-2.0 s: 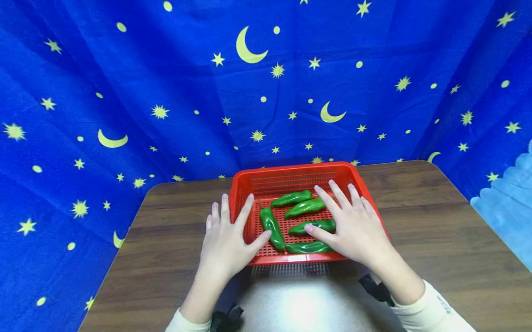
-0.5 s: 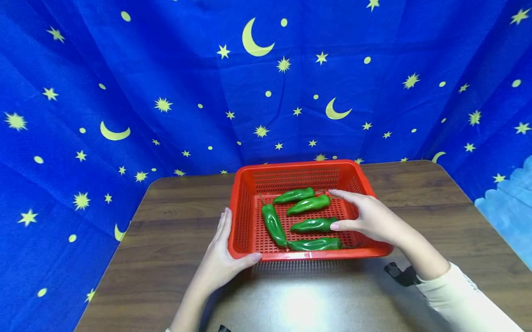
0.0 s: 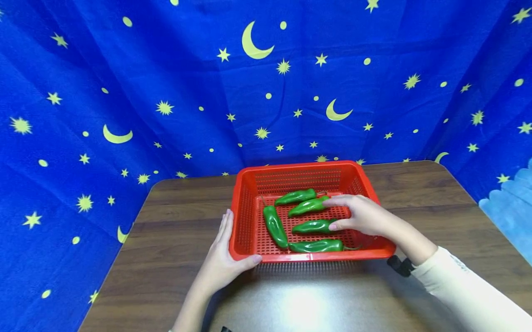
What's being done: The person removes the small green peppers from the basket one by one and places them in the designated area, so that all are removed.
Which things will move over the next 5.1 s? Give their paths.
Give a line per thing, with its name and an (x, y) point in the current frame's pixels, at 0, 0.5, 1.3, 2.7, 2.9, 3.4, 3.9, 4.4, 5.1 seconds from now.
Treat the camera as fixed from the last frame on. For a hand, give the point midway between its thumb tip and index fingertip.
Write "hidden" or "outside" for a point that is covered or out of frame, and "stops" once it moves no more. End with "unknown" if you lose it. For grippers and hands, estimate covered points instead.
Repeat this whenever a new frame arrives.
dark green pepper: (317, 227) (317, 227) (317, 228) (324, 228) (324, 227) (324, 222) (323, 217) (326, 206) (336, 197)
right hand: (324, 217) (318, 223) (318, 231) (314, 230) (315, 229) (313, 225) (311, 221) (308, 208) (319, 197)

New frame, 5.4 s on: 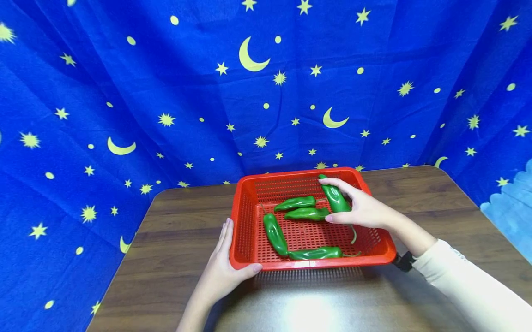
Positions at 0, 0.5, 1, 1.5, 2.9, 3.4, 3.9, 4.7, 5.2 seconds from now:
dark green pepper: (337, 199) (348, 197) (361, 196) (382, 196) (422, 205) (423, 209) (420, 217) (417, 228) (415, 229)
right hand: (322, 200) (332, 194) (347, 193) (368, 191) (406, 198) (408, 203) (405, 212) (400, 223) (399, 225)

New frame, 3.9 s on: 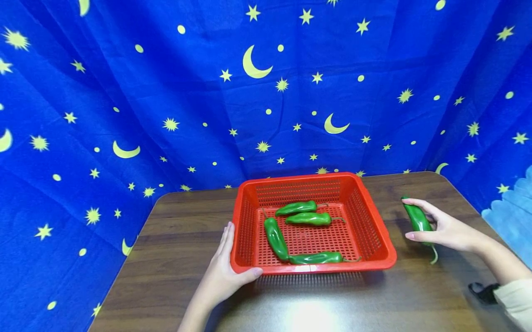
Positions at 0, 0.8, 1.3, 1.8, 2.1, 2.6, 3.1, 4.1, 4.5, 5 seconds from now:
dark green pepper: (419, 221) (416, 232) (414, 233) (413, 234) (413, 233) stops
right hand: (406, 217) (400, 228) (400, 230) (398, 230) (399, 229) (406, 223) (402, 198) (343, 183) (322, 186) (312, 186)

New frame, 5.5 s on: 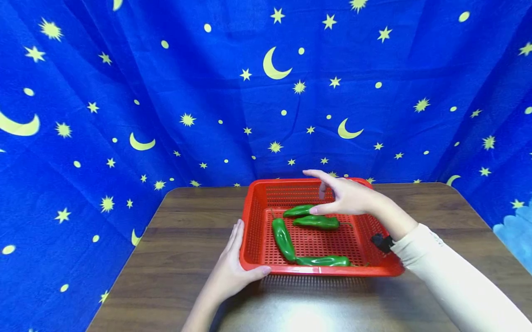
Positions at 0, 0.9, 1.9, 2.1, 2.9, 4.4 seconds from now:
long green pepper: (283, 240) (283, 240) (284, 239) (283, 239) (284, 243) (299, 211)
right hand: (304, 192) (278, 215) (270, 233) (270, 235) (270, 242) (285, 208)

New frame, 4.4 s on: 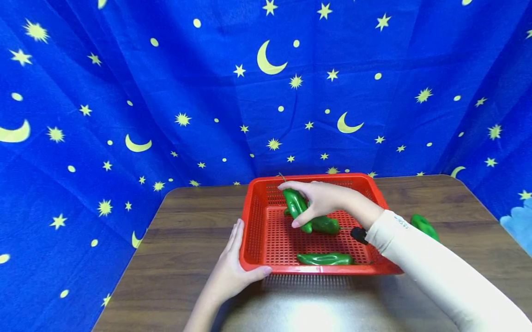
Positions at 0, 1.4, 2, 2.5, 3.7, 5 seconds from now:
long green pepper: (298, 209) (396, 202) (445, 210) (460, 220) (460, 247) (441, 238)
right hand: (283, 207) (377, 196) (426, 202) (442, 211) (439, 240) (412, 191)

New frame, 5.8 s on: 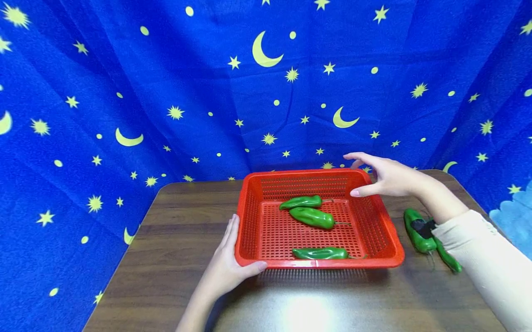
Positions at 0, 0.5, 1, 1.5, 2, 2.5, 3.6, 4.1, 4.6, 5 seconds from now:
light green pepper: (313, 218) (313, 218) (313, 218) (313, 218) (310, 217) (313, 223) (310, 228) (306, 231) (305, 229) (301, 212)
right hand: (345, 175) (319, 180) (303, 192) (302, 209) (305, 217) (308, 224) (301, 231) (297, 234) (296, 232) (290, 216)

